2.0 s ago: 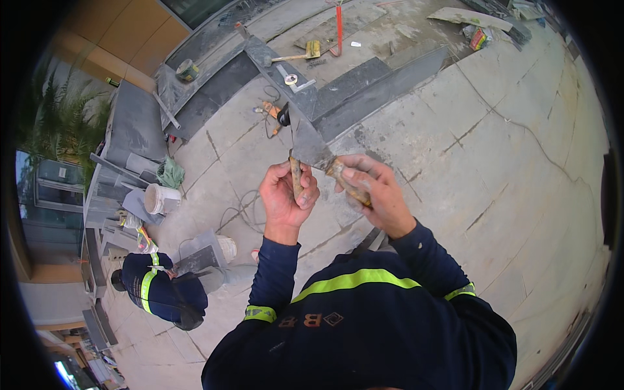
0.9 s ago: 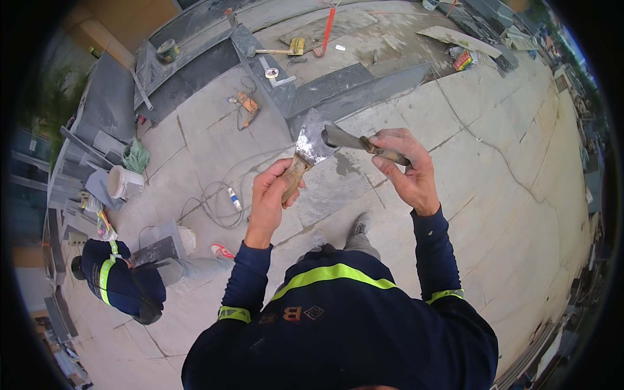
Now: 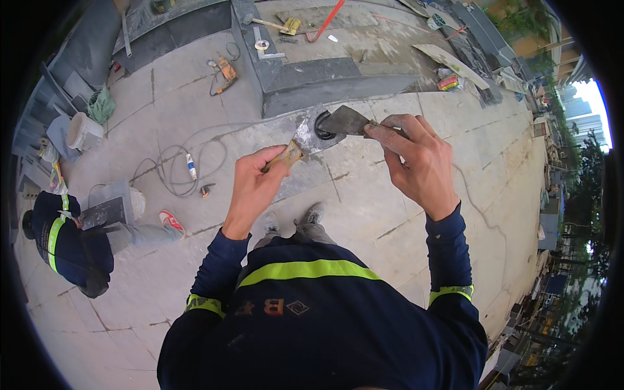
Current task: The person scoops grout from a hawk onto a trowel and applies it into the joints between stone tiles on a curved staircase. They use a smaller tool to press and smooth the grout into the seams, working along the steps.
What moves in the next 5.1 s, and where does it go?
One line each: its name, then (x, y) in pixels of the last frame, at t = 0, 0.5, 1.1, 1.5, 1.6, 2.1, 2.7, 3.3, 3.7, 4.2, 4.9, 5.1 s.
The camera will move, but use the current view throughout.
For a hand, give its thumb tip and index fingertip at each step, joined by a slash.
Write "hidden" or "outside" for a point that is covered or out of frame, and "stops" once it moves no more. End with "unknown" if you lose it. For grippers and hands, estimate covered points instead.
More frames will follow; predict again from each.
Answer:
wide putty knife with light wooden handle: (302, 144) (299, 146) (336, 110) (357, 75) (361, 70) (349, 26) (354, 17) (376, 27) (406, 38) (396, 54) (370, 48) (368, 47)
putty knife with dark gray handle: (363, 126) (355, 131) (380, 96) (398, 69) (395, 65) (379, 25) (382, 10) (418, 38) (419, 53) (435, 48) (420, 55) (410, 53)
left hand: (281, 166)/(290, 152) (280, 161)/(291, 151) (318, 119)/(324, 117) (346, 79)/(350, 82) (352, 75)/(352, 78) (343, 31)/(337, 37) (344, 16)/(346, 22) (366, 24)/(371, 27) (400, 43)/(401, 40) (384, 54)/(386, 52) (359, 46)/(361, 49) (357, 45)/(358, 48)
right hand: (397, 145)/(375, 128) (388, 142)/(368, 129) (403, 112)/(390, 100) (419, 85)/(409, 72) (418, 78)/(407, 65) (393, 29)/(384, 21) (396, 17)/(387, 8) (420, 43)/(423, 38) (422, 57)/(419, 59) (437, 57)/(438, 50) (423, 67)/(424, 57) (416, 65)/(415, 54)

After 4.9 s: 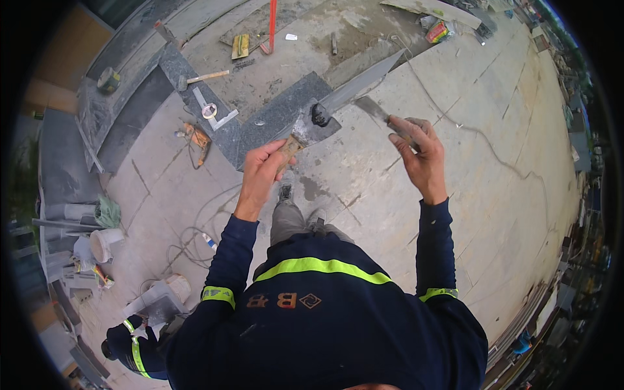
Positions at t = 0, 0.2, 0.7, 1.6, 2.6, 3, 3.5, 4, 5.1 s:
wide putty knife with light wooden handle: (302, 136) (301, 131) (287, 118) (285, 105) stops
putty knife with dark gray handle: (384, 117) (364, 129) (356, 130) (330, 101) (327, 105) (331, 101) (328, 107) (331, 100) (331, 101)
left hand: (283, 153)/(292, 140) (283, 145)/(290, 137) (272, 129)/(275, 121) (281, 110)/(284, 107) stops
right hand: (393, 139)/(391, 121) (379, 146)/(371, 131) (365, 141)/(361, 128) (325, 105)/(331, 101) stops

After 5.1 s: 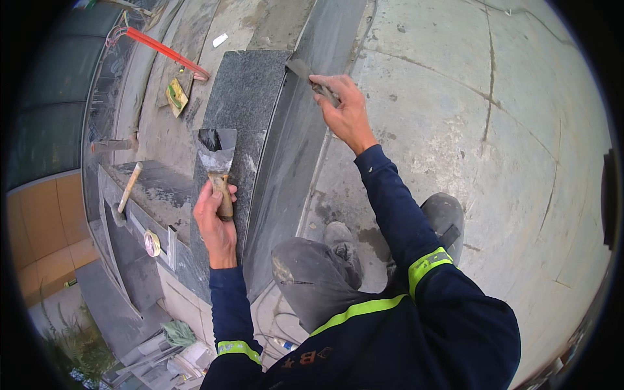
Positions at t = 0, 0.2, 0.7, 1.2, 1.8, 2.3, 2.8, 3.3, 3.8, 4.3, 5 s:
wide putty knife with light wooden handle: (218, 172) (219, 171) (252, 156) (238, 199) (263, 209) (261, 205) (260, 206) (257, 199) (251, 202) (256, 194) (256, 183)
putty knife with dark gray handle: (311, 80) (308, 95) (293, 130) (317, 99) (301, 93) (313, 77) (307, 100) (313, 110) (299, 110) (304, 123) (310, 144)
left hand: (215, 193)/(220, 174) (217, 189)/(221, 171) (241, 179)/(240, 163) (235, 229)/(233, 206) (254, 239)/(256, 216) (252, 231)/(254, 209) (252, 235)/(253, 210) (251, 228)/(250, 205) (245, 231)/(246, 210) (251, 224)/(252, 203) (255, 207)/(248, 190)
right hand: (319, 98)/(313, 78) (321, 112)/(312, 93) (331, 134)/(298, 129) (326, 114)/(317, 94) (300, 111)/(301, 89) (318, 94)/(314, 71) (315, 117)/(307, 94) (321, 125)/(314, 104) (300, 125)/(297, 104) (310, 134)/(301, 114) (340, 153)/(314, 143)

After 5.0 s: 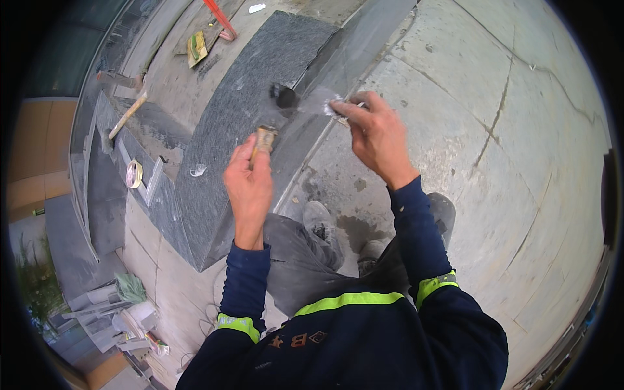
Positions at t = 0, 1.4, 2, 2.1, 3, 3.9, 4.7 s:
wide putty knife with light wooden handle: (269, 127) (264, 132) (264, 129) (263, 129) (277, 136) (243, 144) (274, 152)
putty knife with dark gray handle: (331, 106) (334, 76) (322, 91) (321, 95) (358, 96) (324, 96) (334, 101)
left hand: (261, 148)/(258, 132) (255, 157)/(253, 139) (256, 154)/(253, 136) (255, 154)/(253, 136) (263, 160)/(268, 143) (235, 170)/(231, 147) (251, 176)/(264, 154)
right hand: (355, 123)/(336, 105) (332, 91)/(335, 68) (325, 109)/(325, 85) (324, 113)/(322, 89) (383, 111)/(362, 97) (323, 109)/(324, 87) (363, 108)/(338, 99)

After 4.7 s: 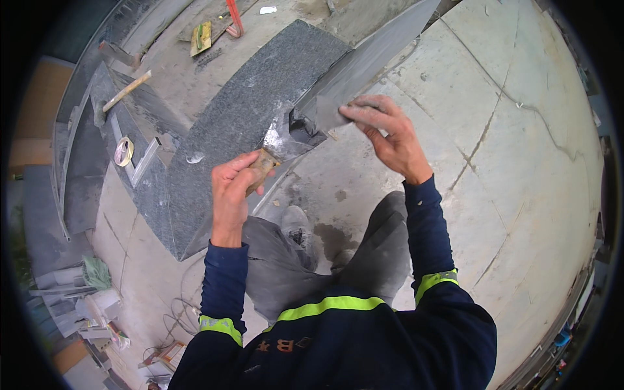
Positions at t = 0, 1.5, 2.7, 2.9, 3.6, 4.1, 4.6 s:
wide putty knife with light wooden handle: (277, 151) hidden hidden hidden (437, 57) (428, 66) (427, 68)
putty knife with dark gray handle: (339, 114) hidden hidden hidden (328, 29) (325, 34) (327, 39)

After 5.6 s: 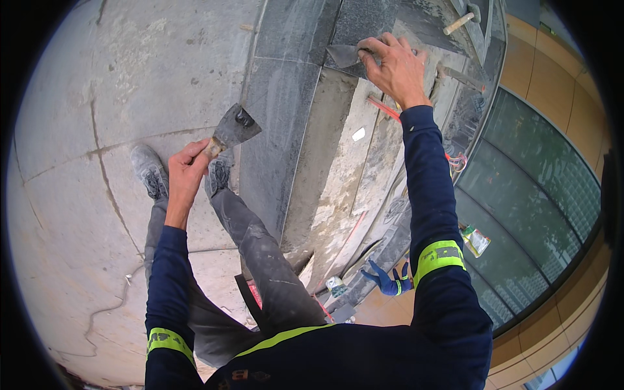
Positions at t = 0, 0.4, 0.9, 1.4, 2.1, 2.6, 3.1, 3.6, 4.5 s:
wide putty knife with light wooden handle: (225, 136) (225, 136) (257, 127) (259, 140) (263, 144) (260, 142) (259, 137) (288, 133) (257, 126)
putty knife with dark gray handle: (353, 56) (356, 55) (346, 106) (375, 70) (354, 46) (358, 38) (366, 39) (354, 125) (359, 23)
left hand: (208, 152)/(213, 140) (209, 151)/(214, 140) (235, 138)/(244, 129) (236, 155)/(246, 138) (243, 155)/(248, 146) (241, 153)/(246, 144) (241, 148)/(246, 139) (258, 136)/(272, 125) (238, 135)/(246, 127)
right hand: (365, 53)/(362, 48) (366, 58)/(367, 52) (355, 106)/(357, 98) (380, 73)/(383, 68) (362, 46)/(370, 40) (366, 39)/(375, 35) (373, 43)/(382, 44) (362, 119)/(363, 108) (368, 22)/(377, 20)

